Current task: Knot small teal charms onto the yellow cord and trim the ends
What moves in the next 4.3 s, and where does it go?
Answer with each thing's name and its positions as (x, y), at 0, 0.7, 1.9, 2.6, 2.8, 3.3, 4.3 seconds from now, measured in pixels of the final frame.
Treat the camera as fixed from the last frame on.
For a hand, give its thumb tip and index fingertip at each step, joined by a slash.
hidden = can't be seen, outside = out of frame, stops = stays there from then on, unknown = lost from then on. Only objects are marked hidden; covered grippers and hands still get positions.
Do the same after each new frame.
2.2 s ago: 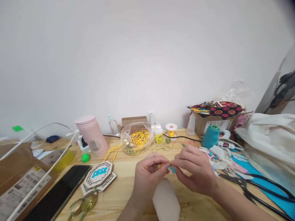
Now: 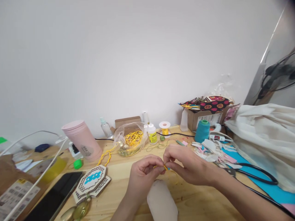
pale wooden tag with yellow cord: (162, 201) (161, 202) (161, 202) (162, 202) (162, 202) (162, 202) (157, 198)
left hand: (164, 167)/(164, 168) (165, 168)/(164, 168) (164, 168)/(162, 168) (165, 169)/(163, 167) (165, 169)/(163, 165) (164, 167)/(162, 166) (157, 158)/(154, 157)
right hand: (169, 162)/(168, 166) (167, 163)/(166, 168) (167, 162)/(168, 167) (166, 160)/(167, 165) (166, 160)/(167, 165) (165, 160)/(165, 165) (158, 170)/(157, 159)

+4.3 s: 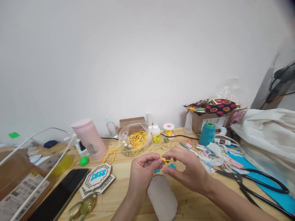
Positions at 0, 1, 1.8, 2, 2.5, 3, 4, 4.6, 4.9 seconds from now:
pale wooden tag with yellow cord: (162, 198) (163, 198) (166, 201) (167, 200) (165, 198) (166, 201) (166, 202) (166, 202) (167, 200)
left hand: (162, 158)/(159, 157) (160, 156)/(157, 154) (165, 160)/(165, 161) (166, 161)/(165, 160) (165, 161)/(163, 159) (166, 162)/(164, 161) (166, 161)/(166, 163) (165, 160)/(166, 162) (163, 158)/(164, 161)
right hand: (164, 170)/(162, 160) (172, 155)/(171, 157) (168, 156)/(168, 161) (170, 155)/(170, 160) (168, 157)/(168, 163) (168, 158)/(170, 164) (168, 160)/(168, 166) (168, 159)/(166, 164) (169, 157)/(165, 161)

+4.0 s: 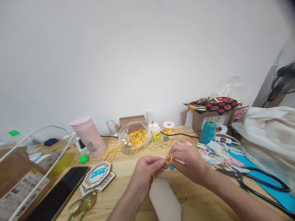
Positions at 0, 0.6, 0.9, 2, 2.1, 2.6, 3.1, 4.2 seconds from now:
pale wooden tag with yellow cord: (165, 200) (166, 200) (166, 198) (164, 192) (164, 193) (163, 186) (160, 184) (162, 182)
left hand: (166, 160)/(166, 161) (165, 158)/(165, 160) (163, 157)/(164, 159) (163, 164)/(167, 164) (163, 165)/(167, 164) (162, 162)/(161, 158) (159, 161)/(158, 156) (160, 160)/(160, 155)
right hand: (168, 158)/(168, 165) (168, 157)/(166, 163) (168, 155)/(165, 159) (171, 160)/(170, 165) (172, 160)/(170, 164) (172, 158)/(172, 164) (169, 156)/(168, 163) (166, 158)/(165, 164)

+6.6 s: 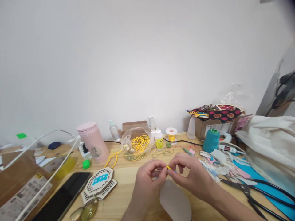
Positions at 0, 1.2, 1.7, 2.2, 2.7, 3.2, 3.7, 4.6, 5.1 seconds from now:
pale wooden tag with yellow cord: (175, 201) (179, 205) (178, 205) (172, 203) (167, 207) (166, 212) (166, 212) (164, 212) (167, 216)
left hand: (166, 168)/(168, 170) (170, 169)/(172, 169) (170, 168)/(171, 171) (169, 168)/(167, 171) (172, 173)/(170, 174) (172, 176)/(171, 176) (172, 176)/(170, 177) (173, 175)/(174, 175) (175, 183)/(176, 184)
right hand: (169, 170)/(170, 173) (173, 166)/(171, 170) (172, 167)/(172, 172) (171, 168)/(169, 170) (175, 172)/(173, 173) (178, 176)/(174, 176) (174, 175)/(173, 177) (174, 173)/(176, 176) (181, 179)/(178, 182)

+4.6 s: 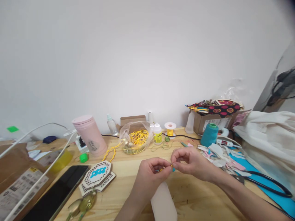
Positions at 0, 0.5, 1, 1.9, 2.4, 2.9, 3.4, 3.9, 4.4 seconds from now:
pale wooden tag with yellow cord: (163, 202) (165, 206) (164, 203) (161, 190) (162, 188) (163, 187) (162, 184) (162, 186) (162, 187)
large black scissors: (253, 185) (253, 185) (253, 185) (257, 193) outside (192, 180) (184, 174) (184, 176) (185, 177)
left hand: (172, 167)/(173, 167) (174, 175)/(175, 176) (173, 172)/(172, 173) (160, 154)/(161, 159) (162, 156)/(162, 161) (165, 158)/(164, 158) (163, 156)/(162, 157) (161, 156)/(163, 159) (161, 158)/(163, 159)
right hand: (173, 165)/(174, 168) (180, 171)/(177, 174) (178, 168)/(175, 171) (273, 199)/(247, 180) outside/(292, 180) (191, 189)/(182, 191) (181, 179)/(177, 187) (181, 181)/(178, 187) (181, 184)/(178, 188)

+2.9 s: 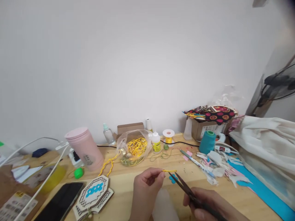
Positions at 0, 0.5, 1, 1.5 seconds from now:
large black scissors: (195, 200) (186, 193) stops
right hand: (195, 210)/(185, 210) (184, 199)/(180, 205) (184, 201)/(180, 205) (184, 203)/(180, 205)

